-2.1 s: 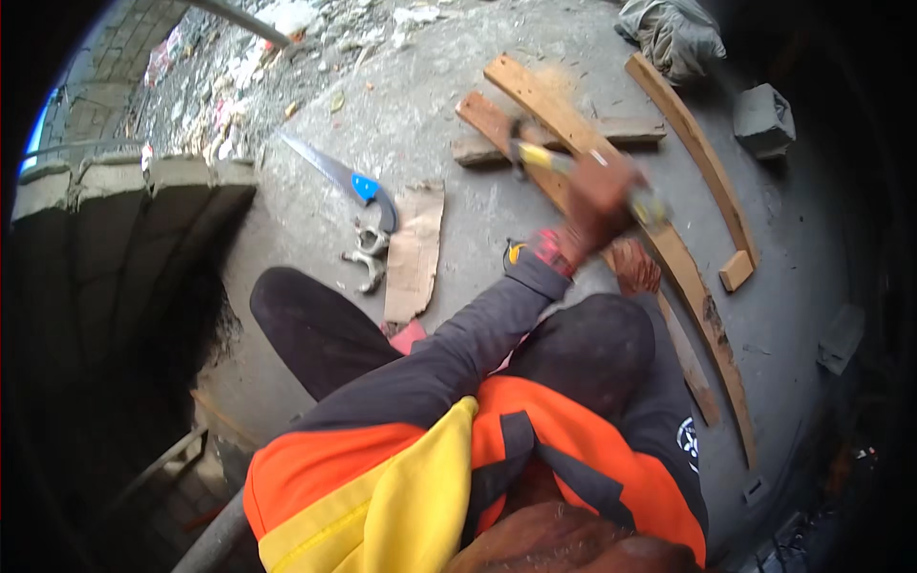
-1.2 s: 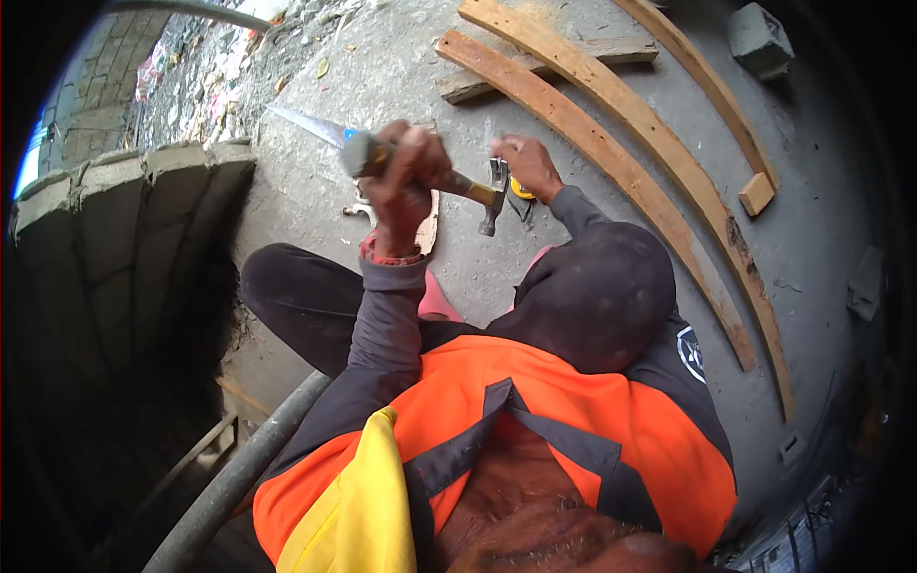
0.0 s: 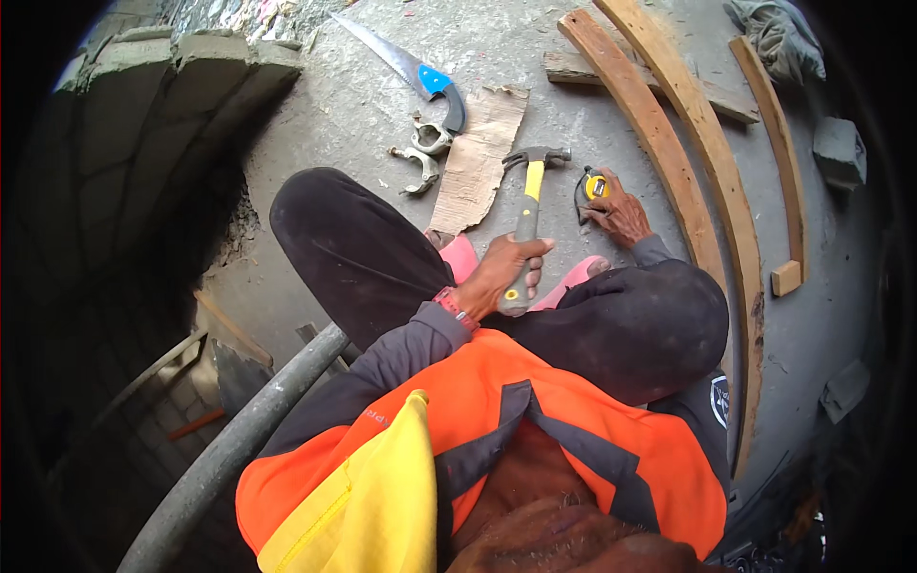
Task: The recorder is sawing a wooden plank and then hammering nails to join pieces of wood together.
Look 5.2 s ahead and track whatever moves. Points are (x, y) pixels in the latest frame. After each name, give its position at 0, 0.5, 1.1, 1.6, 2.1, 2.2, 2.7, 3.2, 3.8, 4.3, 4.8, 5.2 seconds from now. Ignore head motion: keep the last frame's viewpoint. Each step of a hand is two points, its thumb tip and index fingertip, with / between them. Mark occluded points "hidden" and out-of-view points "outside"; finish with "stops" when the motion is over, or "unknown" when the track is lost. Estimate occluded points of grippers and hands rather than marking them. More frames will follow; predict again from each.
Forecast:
claw hammer with yellow and grey handle: (530, 201) (496, 135) (538, 187) (540, 188) (570, 184) (566, 180) (535, 172) (531, 195) (525, 198) (536, 180) (549, 181) (570, 186)
yellow tape measure: (595, 188) (505, 142) (479, 143) stops
long metal nail: hidden hidden (589, 164) (599, 146) (600, 149) (598, 151) (634, 163) stops
long metal nail: hidden hidden hidden hidden hidden hidden (789, 247) (776, 238) (705, 190) (596, 141) (602, 150) (603, 155)
left hand: (553, 244)/(543, 251) (540, 220)/(516, 206) (562, 217)/(546, 221) (557, 214)/(541, 219) (582, 201)/(562, 197) (570, 197)/(550, 197) (546, 193)/(530, 198) (540, 206)/(527, 224) (539, 203)/(530, 223) (553, 197)/(541, 210) (558, 203)/(536, 208) (577, 205)/(560, 201)
right hand: (585, 214)/(589, 205) (510, 161)/(514, 154) (601, 174)/(604, 167) (604, 161)/(605, 156) (598, 156)/(601, 153) (594, 155)/(596, 151) (619, 190)/(622, 193) (779, 244)/(780, 242) (788, 224)/(792, 221) (592, 152)/(594, 144) (606, 158)/(608, 155) (600, 162)/(602, 159)

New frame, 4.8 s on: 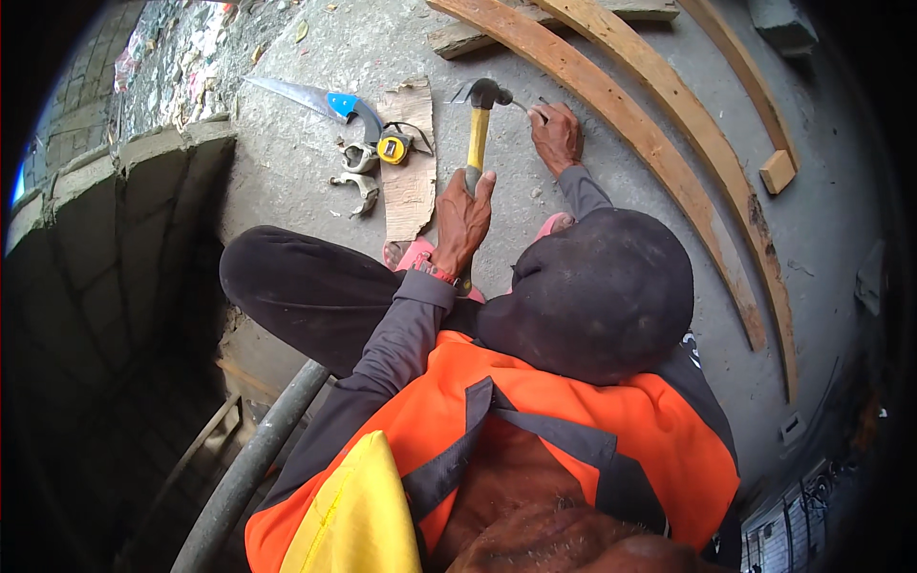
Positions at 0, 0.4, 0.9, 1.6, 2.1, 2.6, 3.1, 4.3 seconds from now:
claw hammer with yellow and grey handle: (474, 158) (490, 155) (484, 159) (481, 152) (485, 152) (467, 160) (443, 154) (482, 164)
long metal nail: (546, 102) (546, 102) (546, 102) (546, 102) (546, 102) (547, 102) (505, 99) (513, 116)
left hand: (490, 176)/(473, 188) (505, 171)/(487, 173) (491, 175)/(475, 177) (493, 167)/(477, 170) (492, 167)/(476, 171) (483, 169)/(470, 179) (465, 159)/(460, 175) (497, 176)/(480, 180)
right hand: (533, 113)/(536, 109) (528, 119)/(529, 115) (523, 117)/(526, 114) (530, 117)/(532, 113) (529, 114)/(531, 111) (548, 111)/(549, 102) (518, 116)/(521, 105) (521, 124)/(523, 122)

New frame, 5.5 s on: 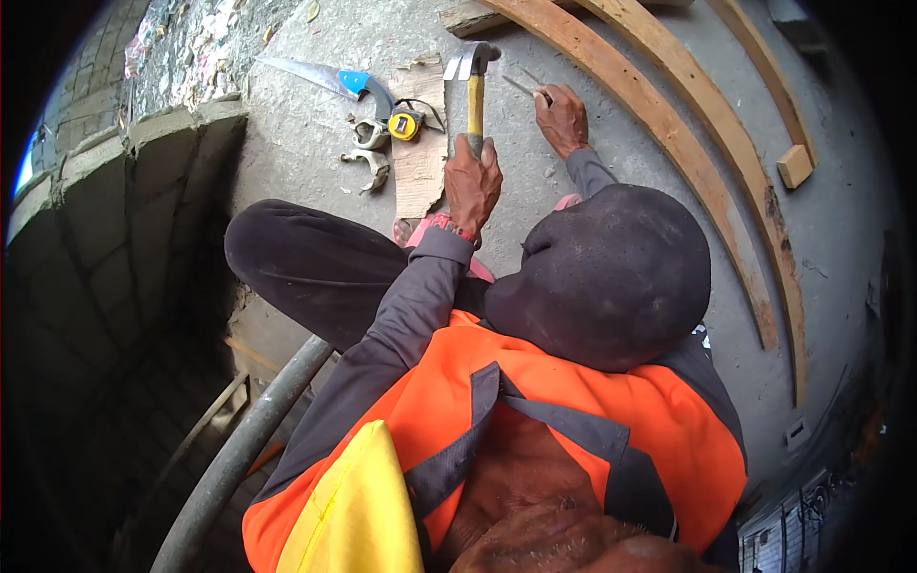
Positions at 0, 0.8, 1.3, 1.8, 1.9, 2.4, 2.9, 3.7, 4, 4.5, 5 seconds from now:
claw hammer with yellow and grey handle: (474, 132) (492, 138) (470, 114) (461, 110) stops
reddish curved wooden plank: (671, 133) (671, 133) (671, 133) (671, 133) (671, 133) (642, 101) (700, 138) (650, 94) (660, 100) stops
long pale curved plank with dark knot: (721, 119) (721, 119) (721, 119) (721, 119) (721, 119) (721, 119) (721, 119) (718, 101) (690, 103) (688, 139) (707, 171)
left hand: (490, 144)/(475, 148) (499, 153)/(482, 158) (482, 130)/(465, 136) (527, 85)/(501, 75) (545, 59)/(539, 69) (584, 38)/(589, 53) (573, 31)/(577, 45) (567, 26)/(573, 43) outside/(471, 4) (572, 82)/(600, 31) (569, 71)/(605, 35)
right hand: (538, 94)/(540, 91) (534, 96)/(536, 92) (551, 103)/(557, 102) (654, 206)/(660, 202) (661, 207)/(680, 198) (705, 215)/(730, 191) (706, 194)/(742, 182) (752, 187)/(767, 159) (744, 217)/(758, 190) (712, 209)/(728, 180) (714, 219)/(728, 185)

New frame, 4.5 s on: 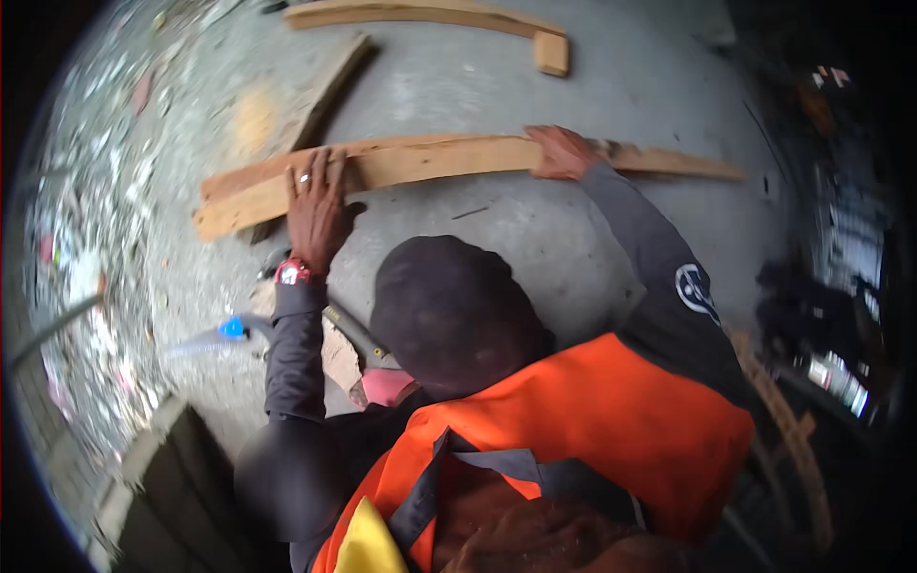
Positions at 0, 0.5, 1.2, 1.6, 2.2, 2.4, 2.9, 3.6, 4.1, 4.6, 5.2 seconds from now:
reddish curved wooden plank: (401, 145) (401, 145) (401, 145) (401, 145) (438, 168) (436, 162) (428, 166) (430, 168) (453, 160) (407, 186) (391, 232)
long pale curved plank with dark knot: (466, 155) (518, 156) (590, 187) (542, 177) (452, 146) (452, 143) (452, 148) (452, 153) (478, 142) (443, 172) (428, 216)
left hand: (360, 201)/(342, 149) (353, 191)/(350, 142) (365, 216)/(354, 199) (359, 218)/(353, 192) (355, 157)/(356, 128) (353, 159)/(354, 130) (360, 166)/(359, 128) (361, 171)/(356, 127) (367, 163)/(340, 119) (433, 161)/(435, 158) (326, 224)/(341, 218)
right hand: (537, 168)/(529, 134) (545, 173)/(533, 137) (611, 174)/(636, 156) (657, 159)/(638, 169) (656, 150)/(640, 151) (653, 152)/(635, 157) (648, 152)/(635, 157) (652, 158)/(628, 159) (655, 160)/(636, 163) (661, 193)/(641, 188) (582, 172)/(557, 170)

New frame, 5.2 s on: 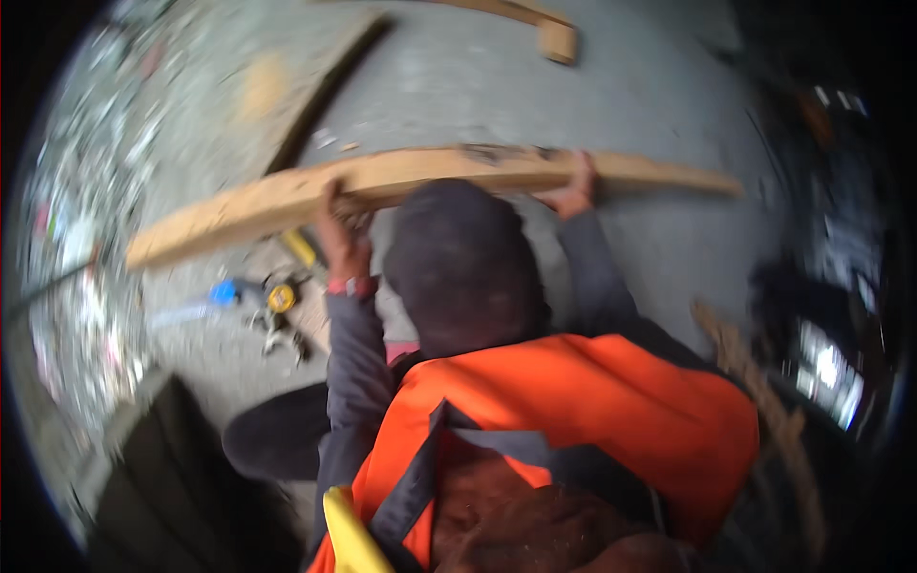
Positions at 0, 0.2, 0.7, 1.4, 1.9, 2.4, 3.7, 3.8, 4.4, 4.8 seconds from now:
reddish curved wooden plank: (394, 196) (499, 189) (404, 213) (433, 184) (490, 194) (513, 190) (454, 150) (491, 146) (547, 157) (545, 166)
long pale curved plank with dark knot: (437, 166) (477, 166) (462, 175) (459, 145) (523, 154) (691, 178) stops
left hand: (331, 183)/(346, 180) (385, 180)/(379, 170) (471, 244)/(473, 217) (338, 181)/(342, 192) (335, 216)/(344, 220) (341, 209)/(348, 213) (313, 179)/(306, 183) (303, 175)/(298, 166) (308, 159)/(310, 154) (305, 167)/(310, 166)
right hand: (584, 153)/(559, 152) (599, 147)/(576, 160) (639, 169)/(629, 190) (503, 157)/(483, 125) (544, 171)/(536, 142) (543, 207)/(535, 179) (616, 147)/(635, 131) (657, 158)/(666, 168) (607, 134)/(613, 142) (596, 152)/(606, 146)

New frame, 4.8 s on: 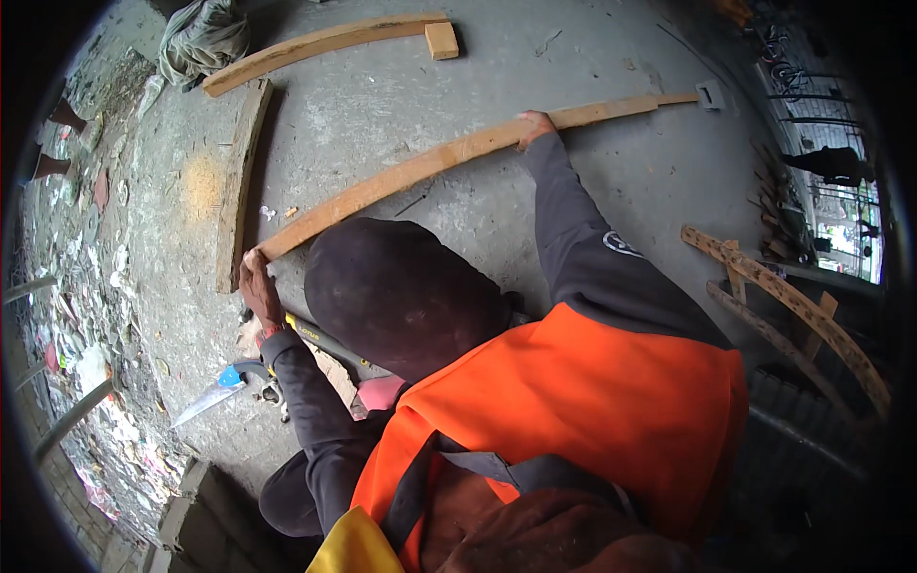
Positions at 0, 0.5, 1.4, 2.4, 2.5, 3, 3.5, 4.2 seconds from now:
reddish curved wooden plank: (437, 159) (457, 160) (423, 166) (410, 181) (397, 197) (437, 168) (454, 199) (397, 200)
left hand: (252, 250)/(258, 248) (285, 264)/(265, 250) (291, 250)/(268, 237) (289, 251)/(258, 241) (280, 264)/(245, 253) (278, 263)/(249, 253) unknown
right hand: (514, 124)/(522, 114) (575, 97)/(564, 95) (540, 136)/(543, 111) (564, 126)/(567, 112) (547, 142)/(549, 124) (548, 123)/(551, 124) (549, 126)/(554, 128) (544, 154)/(554, 128)

